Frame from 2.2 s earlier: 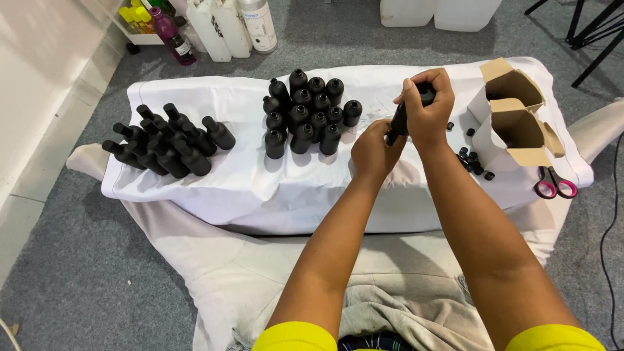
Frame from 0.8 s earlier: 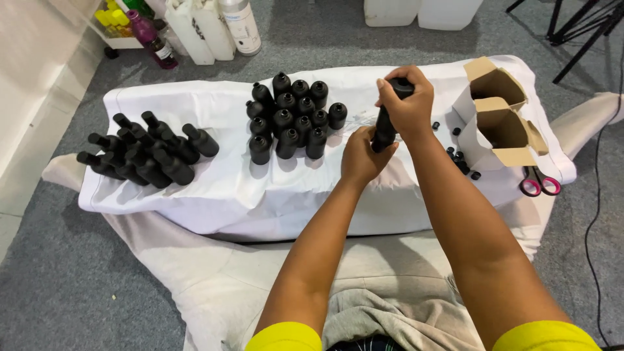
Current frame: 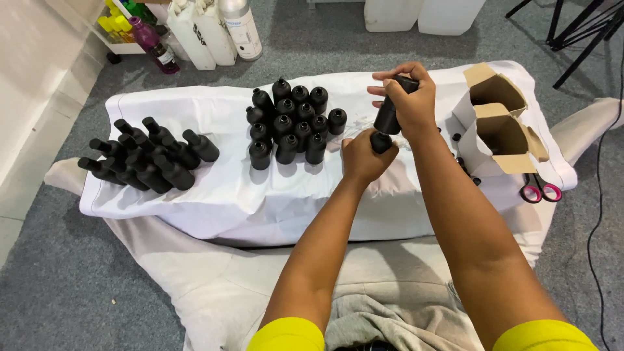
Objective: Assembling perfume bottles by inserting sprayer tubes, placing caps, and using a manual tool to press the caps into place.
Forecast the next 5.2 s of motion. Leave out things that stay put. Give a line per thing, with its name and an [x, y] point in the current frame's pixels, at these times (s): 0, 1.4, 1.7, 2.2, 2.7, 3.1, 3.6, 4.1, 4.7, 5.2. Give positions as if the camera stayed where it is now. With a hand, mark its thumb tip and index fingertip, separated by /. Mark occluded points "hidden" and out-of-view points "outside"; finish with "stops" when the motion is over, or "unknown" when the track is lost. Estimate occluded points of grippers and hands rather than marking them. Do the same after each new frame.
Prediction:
black cylindrical cap-pressing tool: [393, 107] [404, 104] [402, 104] [403, 106] [402, 106] [403, 107] [406, 107] [405, 108] [409, 110] [453, 78]
matte black perfume bottle: [380, 143] [391, 141] [390, 140] [386, 141] [391, 143] [392, 143] [392, 141] [392, 142] [394, 143] [398, 143]
left hand: [394, 147]/[389, 141] [406, 147]/[397, 149] [405, 146]/[397, 149] [402, 145]/[395, 149] [404, 148]/[395, 148] [402, 148]/[396, 145] [408, 147]/[398, 148] [405, 147]/[396, 148] [406, 149]/[399, 149] [414, 149]/[404, 142]
right hand: [389, 85]/[396, 74] [397, 85]/[407, 76] [396, 87]/[407, 77] [394, 92]/[406, 82] [397, 91]/[407, 79] [399, 94]/[407, 85] [398, 93]/[408, 82] [400, 92]/[410, 84] [403, 95]/[418, 83] [490, 49]/[477, 42]

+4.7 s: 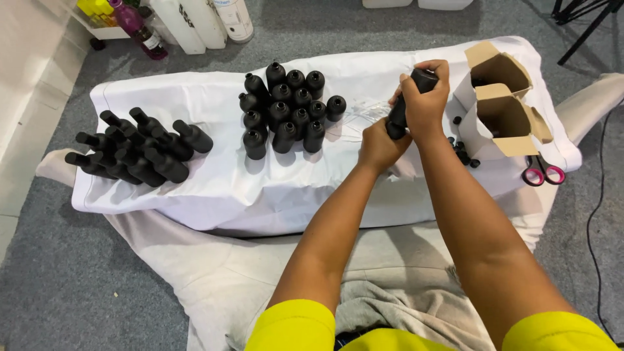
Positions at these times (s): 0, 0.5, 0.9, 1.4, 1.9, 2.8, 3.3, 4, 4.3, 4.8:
black cylindrical cap-pressing tool: [411, 96] [459, 60] [442, 71] [418, 82] [404, 93] [417, 106] [415, 104] [403, 98] stops
left hand: [408, 137]/[400, 137] [416, 137]/[406, 130] [416, 127]/[413, 117] [415, 132]/[407, 124] [409, 135]/[400, 147] [411, 147]/[401, 148] [409, 145]/[400, 145] [405, 142]/[397, 141] stops
right hand: [405, 80]/[421, 67] [499, 28]/[485, 21] [466, 33]/[459, 29] [441, 45]/[424, 49] [400, 61]/[407, 60] [421, 71]/[427, 74] [422, 70]/[427, 73] [396, 70]/[406, 70] stops

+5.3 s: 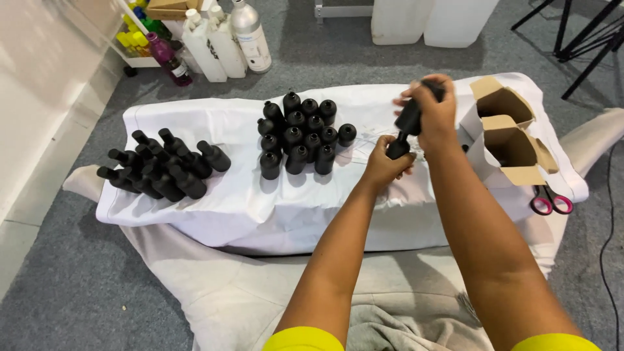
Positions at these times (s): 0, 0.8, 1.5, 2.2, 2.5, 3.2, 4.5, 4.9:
black cylindrical cap-pressing tool: [418, 107] [416, 113] [411, 120] [430, 101] [442, 89] [441, 116] [444, 120] [444, 120]
matte black perfume bottle: [398, 150] [399, 159] [398, 157] [402, 152] [403, 152] [413, 162] [390, 168] [389, 167]
left hand: [412, 159]/[400, 145] [410, 140]/[409, 156] [411, 161]/[405, 164] [420, 161]/[411, 154] [423, 161]/[414, 151] [431, 169]/[415, 153] [409, 175]/[393, 150] [407, 175]/[391, 150]
right hand: [415, 84]/[431, 78] [423, 81]/[420, 89] [402, 101]/[410, 97] [446, 83]/[444, 70] [434, 86]/[453, 66] [446, 120]/[451, 96] [494, 153]/[486, 149] [477, 131]/[470, 126]

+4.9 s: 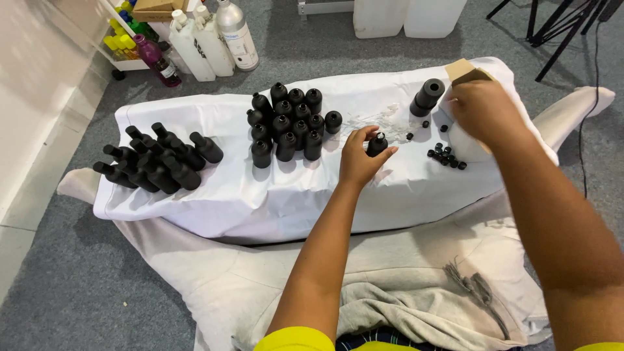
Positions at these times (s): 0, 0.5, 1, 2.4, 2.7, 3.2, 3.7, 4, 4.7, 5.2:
small black sprayer collar: [409, 137] [407, 134] [404, 132] [389, 117] [389, 121] [381, 131] [380, 133] stops
right hand: [456, 105]/[449, 101] [415, 138]/[410, 137] [408, 137]/[408, 132] [394, 117]/[390, 113] [394, 120]/[390, 115] [386, 133]/[383, 125] [384, 135]/[377, 128] stops

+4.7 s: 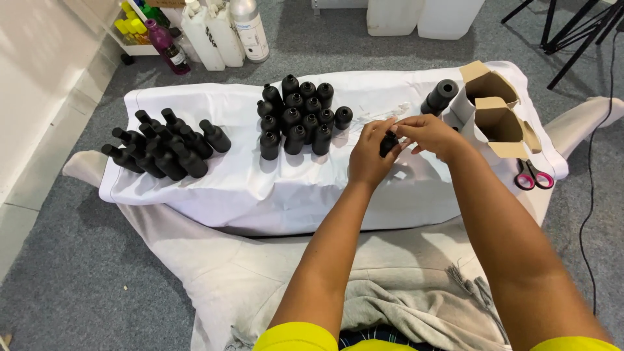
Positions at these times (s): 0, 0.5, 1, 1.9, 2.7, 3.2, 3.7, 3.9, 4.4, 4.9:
right hand: [393, 129]/[393, 130] [394, 131]/[391, 130] [395, 132]/[390, 131] [394, 132]/[393, 131] [392, 132]/[394, 132] [394, 130]/[396, 131] [505, 114]/[507, 110] [491, 132]/[490, 135] [478, 131]/[476, 133] [482, 131]/[475, 134]

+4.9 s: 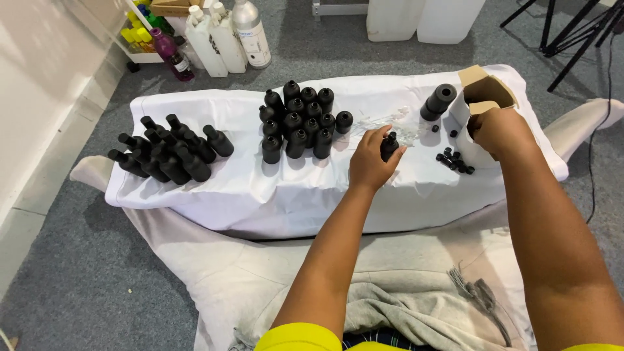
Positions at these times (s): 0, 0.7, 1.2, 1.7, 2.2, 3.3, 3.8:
matte black perfume bottle: [388, 147] [390, 150] [388, 148] [388, 148] [388, 149] [389, 147] [394, 128]
black perfume bottle cap: hidden [423, 122] [398, 129] [393, 136] [392, 137] [392, 136] [413, 103]
left hand: [402, 150]/[390, 127] [407, 153]/[384, 119] [404, 154]/[387, 139] [403, 156]/[390, 141] [400, 158]/[387, 145] [399, 158]/[386, 151] [415, 135]/[404, 126]
right hand: [481, 133]/[474, 136] [424, 130]/[424, 119] [404, 138]/[399, 125] [397, 134]/[391, 130] [392, 129]/[388, 132] [396, 132]/[389, 133] [411, 111]/[409, 105]

